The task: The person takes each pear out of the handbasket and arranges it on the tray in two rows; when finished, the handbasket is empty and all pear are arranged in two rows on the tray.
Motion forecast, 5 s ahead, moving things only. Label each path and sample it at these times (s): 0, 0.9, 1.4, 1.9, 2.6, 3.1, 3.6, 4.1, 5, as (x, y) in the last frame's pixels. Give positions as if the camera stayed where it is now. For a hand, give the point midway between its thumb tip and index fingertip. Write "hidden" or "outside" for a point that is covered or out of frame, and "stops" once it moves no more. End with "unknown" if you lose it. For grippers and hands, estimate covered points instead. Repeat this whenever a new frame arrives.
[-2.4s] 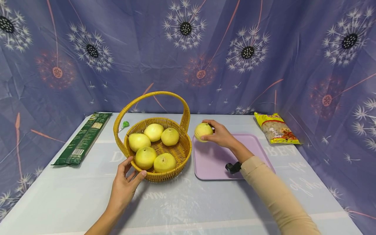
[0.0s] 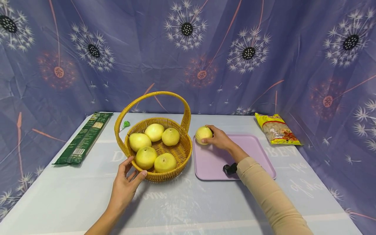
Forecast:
right hand: (204, 133) (206, 131) (208, 128) (205, 129) (189, 138) (177, 147) (169, 153) (166, 158) (162, 162)

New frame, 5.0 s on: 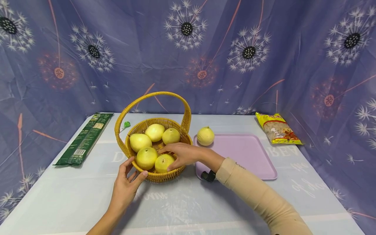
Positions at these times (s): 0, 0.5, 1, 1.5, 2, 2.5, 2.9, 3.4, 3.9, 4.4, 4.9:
yellow-green pear: (165, 163) (165, 164) (165, 163) (165, 160) (169, 154) (175, 146) (183, 142) (194, 137) (208, 133) (218, 132) (224, 134)
right hand: (162, 162) (162, 163) (162, 163) (162, 160) (166, 153) (174, 144) (182, 140) (195, 134) (209, 130) (220, 128) (225, 129)

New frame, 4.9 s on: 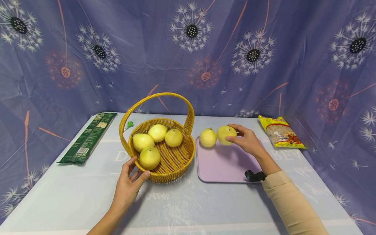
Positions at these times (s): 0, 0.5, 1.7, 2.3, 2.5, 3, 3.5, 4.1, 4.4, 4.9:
right hand: (228, 131) (231, 133) (230, 135) (230, 136) (230, 135) (230, 135) (229, 132) (221, 130) (214, 132) (203, 136)

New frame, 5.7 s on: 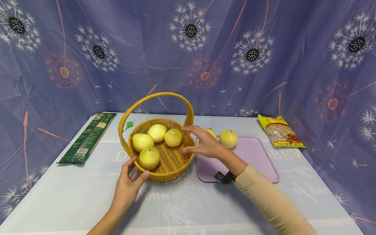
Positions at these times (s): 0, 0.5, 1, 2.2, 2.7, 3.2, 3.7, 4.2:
right hand: (181, 140) (171, 144) (163, 146) (150, 153) (146, 158) (144, 159) (145, 160) (147, 156)

